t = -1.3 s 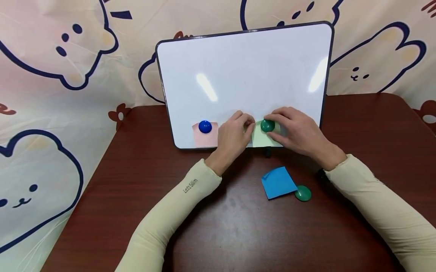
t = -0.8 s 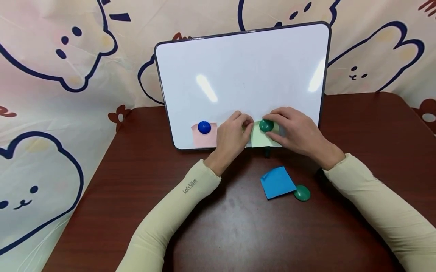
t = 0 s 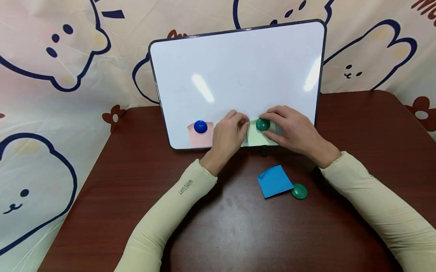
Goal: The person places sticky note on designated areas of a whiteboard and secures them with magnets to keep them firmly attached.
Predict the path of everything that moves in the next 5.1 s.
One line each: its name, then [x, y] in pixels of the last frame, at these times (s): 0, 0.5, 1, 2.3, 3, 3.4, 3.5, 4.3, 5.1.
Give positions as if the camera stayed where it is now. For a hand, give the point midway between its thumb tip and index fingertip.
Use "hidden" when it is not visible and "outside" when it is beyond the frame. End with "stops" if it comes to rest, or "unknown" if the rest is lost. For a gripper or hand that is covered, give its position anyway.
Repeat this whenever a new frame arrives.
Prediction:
left hand: [244, 123] [244, 122] [244, 122] [244, 122] [244, 121] [244, 123] [244, 125] [256, 160] [259, 176]

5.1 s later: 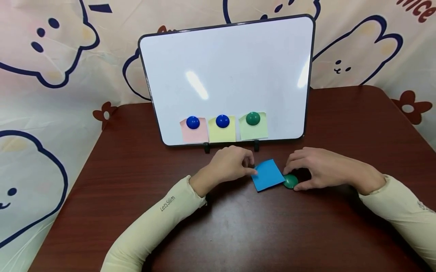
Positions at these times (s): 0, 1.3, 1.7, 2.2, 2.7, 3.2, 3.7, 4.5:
blue sticky note: [267, 175] [266, 158] [265, 150] [271, 149] [271, 148] [276, 143] [281, 135] [285, 129]
left hand: [251, 171] [250, 148] [251, 143] [253, 139] [256, 135] [258, 131] [262, 125] [269, 119]

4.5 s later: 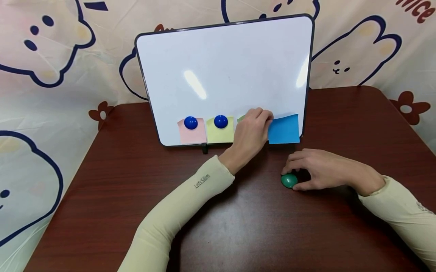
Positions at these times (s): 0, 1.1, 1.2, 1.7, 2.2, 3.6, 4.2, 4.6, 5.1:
round green magnet: [289, 181] [289, 180] [289, 180] [288, 180] [287, 169] [291, 157] [299, 135] [298, 121] [294, 125]
right hand: [283, 183] [283, 183] [283, 183] [282, 182] [282, 172] [286, 160] [296, 139] [295, 125] [291, 127]

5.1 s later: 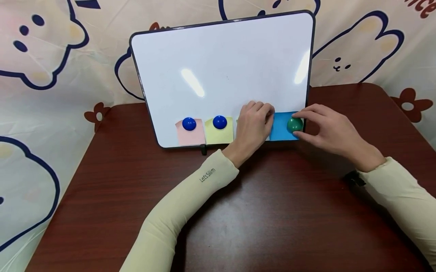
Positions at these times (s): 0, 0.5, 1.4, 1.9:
round green magnet: [295, 125] [293, 122] [288, 120] hidden

